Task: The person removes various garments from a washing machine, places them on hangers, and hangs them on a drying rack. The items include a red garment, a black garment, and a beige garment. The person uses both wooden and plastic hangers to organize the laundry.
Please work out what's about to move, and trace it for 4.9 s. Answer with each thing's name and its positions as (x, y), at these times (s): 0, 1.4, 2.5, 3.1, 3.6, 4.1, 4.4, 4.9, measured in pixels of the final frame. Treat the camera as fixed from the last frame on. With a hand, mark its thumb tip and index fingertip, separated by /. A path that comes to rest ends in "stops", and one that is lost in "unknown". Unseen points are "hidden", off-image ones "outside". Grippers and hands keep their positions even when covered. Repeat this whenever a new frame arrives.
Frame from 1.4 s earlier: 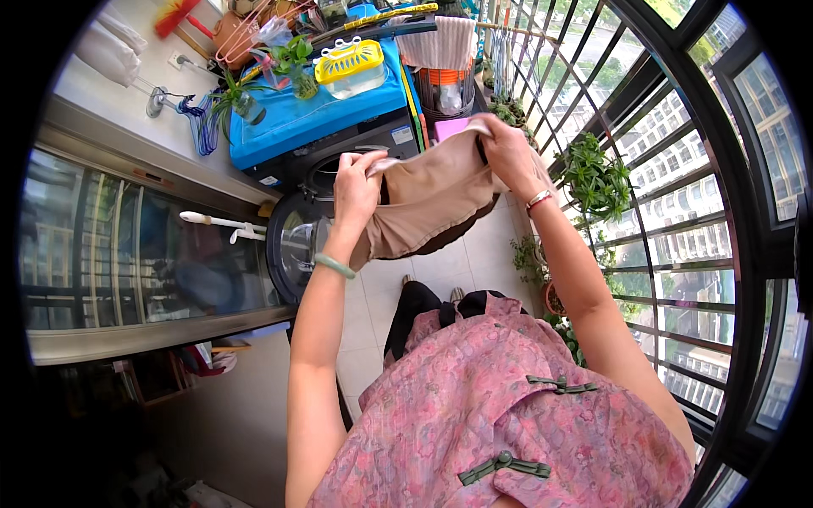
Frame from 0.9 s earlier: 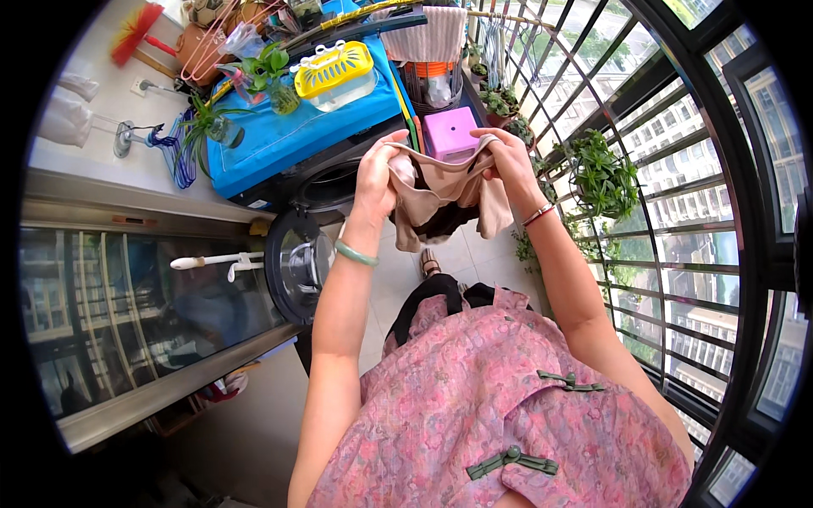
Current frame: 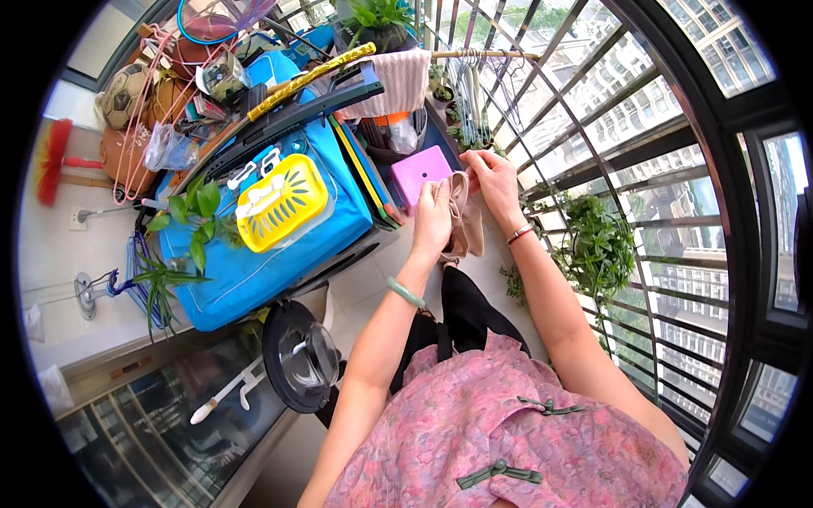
beige T-shirt with dark brown panel: (462, 218) (462, 147) (458, 253) (424, 341) (476, 415) (529, 482) (521, 494) (456, 468)
light blue wire hanger: hidden (452, 81) (488, 184) (529, 374) (509, 433) (538, 455) (558, 468) (542, 494)
left hand: (444, 181)/(447, 192) (451, 124)/(438, 119) (452, 210)/(455, 222) (423, 284)/(417, 261) (478, 413)/(467, 378) (544, 466)/(544, 454) (541, 479)/(549, 471) outside
right hand: (467, 154)/(460, 154) (456, 99)/(459, 102) (490, 198)/(496, 191) (548, 388)/(547, 383) (530, 440)/(532, 434) (541, 459)/(549, 449) (562, 460)/(581, 455) (471, 395)/(487, 379)

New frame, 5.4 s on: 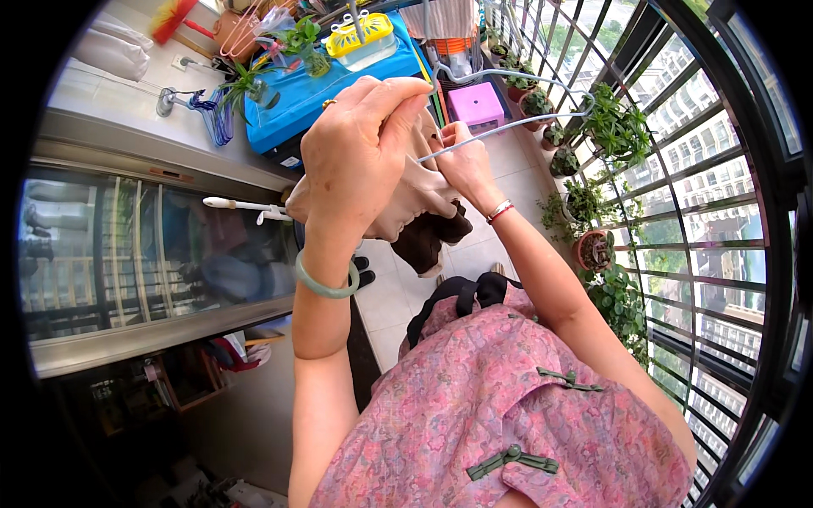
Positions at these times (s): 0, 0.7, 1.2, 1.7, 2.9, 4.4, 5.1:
beige T-shirt with dark brown panel: (413, 203) (392, 185) (391, 212) (382, 215) (332, 220) (323, 215) (290, 262)
light blue wire hanger: (464, 102) (358, 146) (364, 156) (355, 154) (343, 124) (248, 154) (224, 198)
left hand: (411, 97)/(414, 87) (317, 161)/(319, 149) (325, 174)/(328, 159) (327, 172)/(324, 159) (236, 197)/(231, 181) (203, 221)/(196, 219) (193, 267)/(185, 265)
right hand: (429, 145)/(446, 141) (501, 104)/(489, 105) (502, 103)/(502, 101) (468, 120)/(470, 116) (436, 83)/(439, 78) (449, 57)/(443, 50) (296, 118)/(278, 94)

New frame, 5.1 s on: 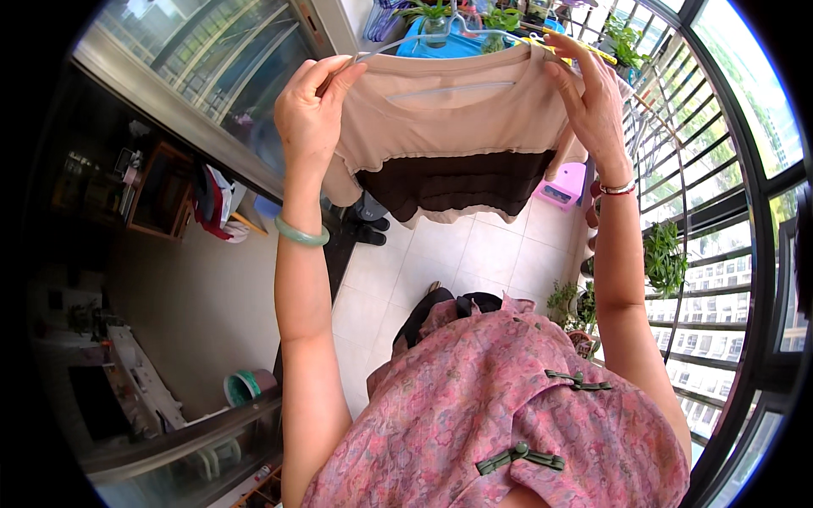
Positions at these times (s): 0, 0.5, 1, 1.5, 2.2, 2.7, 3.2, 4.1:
beige T-shirt with dark brown panel: (447, 137) (356, 173) (241, 221) (184, 263) (163, 223) (135, 193) (135, 160) (177, 128)
light blue wire hanger: (453, 51) (365, 76) (214, 151) (168, 220) (150, 209) (132, 180) (148, 137) (227, 102)
left hand: (358, 67)/(347, 61) (256, 124)/(259, 117) (165, 205)/(172, 196) (163, 271)/(170, 251) (148, 234)/(157, 223) (133, 205)/(140, 198) (142, 159)/(151, 152) (210, 114)/(220, 110)
right hand: (551, 63)/(551, 41) (414, 46)/(406, 38) (238, 120)/(236, 113) (177, 213)/(182, 212) (156, 210)/(159, 213) (136, 182)/(138, 185) (150, 140)/(153, 141) (230, 102)/(235, 103)

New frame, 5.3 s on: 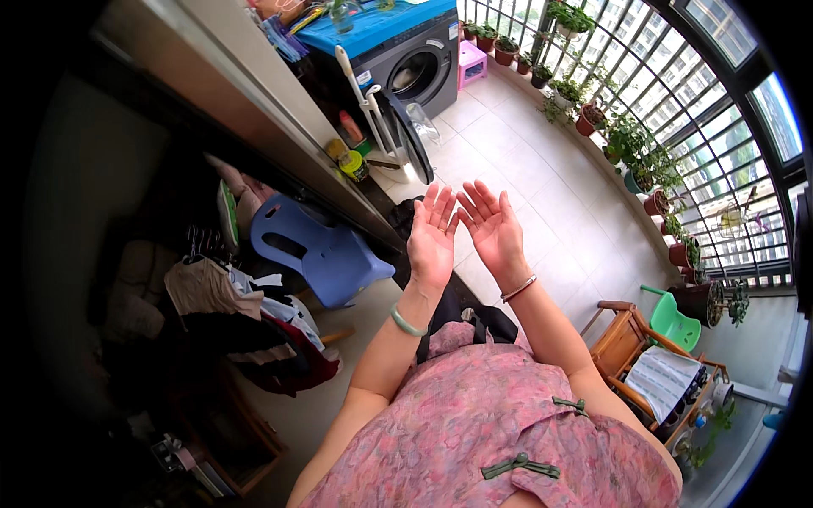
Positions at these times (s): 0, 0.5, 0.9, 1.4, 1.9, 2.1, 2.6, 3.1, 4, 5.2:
black garment with blue trim: hidden hidden hidden hidden hidden hidden hidden (428, 84) (461, 82) (493, 48)
left hand: (417, 203)/(436, 186) (484, 108)/(495, 103) (464, 71)/(470, 68) (453, 74)/(452, 72) (426, 87)/(423, 85) (419, 90)/(415, 88) (414, 98)/(410, 96) (419, 85)/(420, 85) (472, 111)/(467, 111) (480, 70)/(474, 73)
right hand: (506, 191)/(477, 183) (545, 113)/(525, 109) (512, 60)/(496, 63) (472, 52)/(462, 61) (432, 68)/(427, 76) (414, 74)/(410, 81) (385, 89)/(383, 92) (449, 79)/(451, 83) (454, 46)/(458, 55) (486, 22)/(482, 28)

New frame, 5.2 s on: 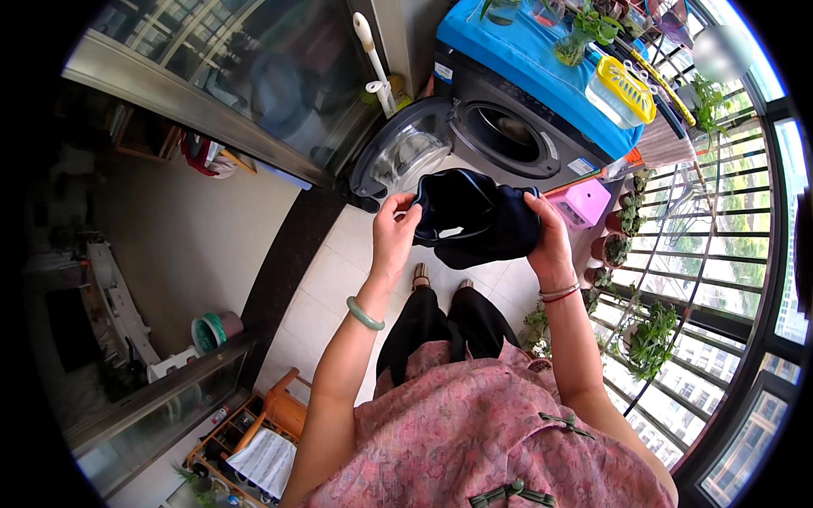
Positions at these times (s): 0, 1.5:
black garment with blue trim: (476, 218) (537, 206)
left hand: (419, 206)/(417, 199) (474, 197)/(492, 177)
right hand: (530, 196)/(520, 192) (578, 222)/(581, 210)

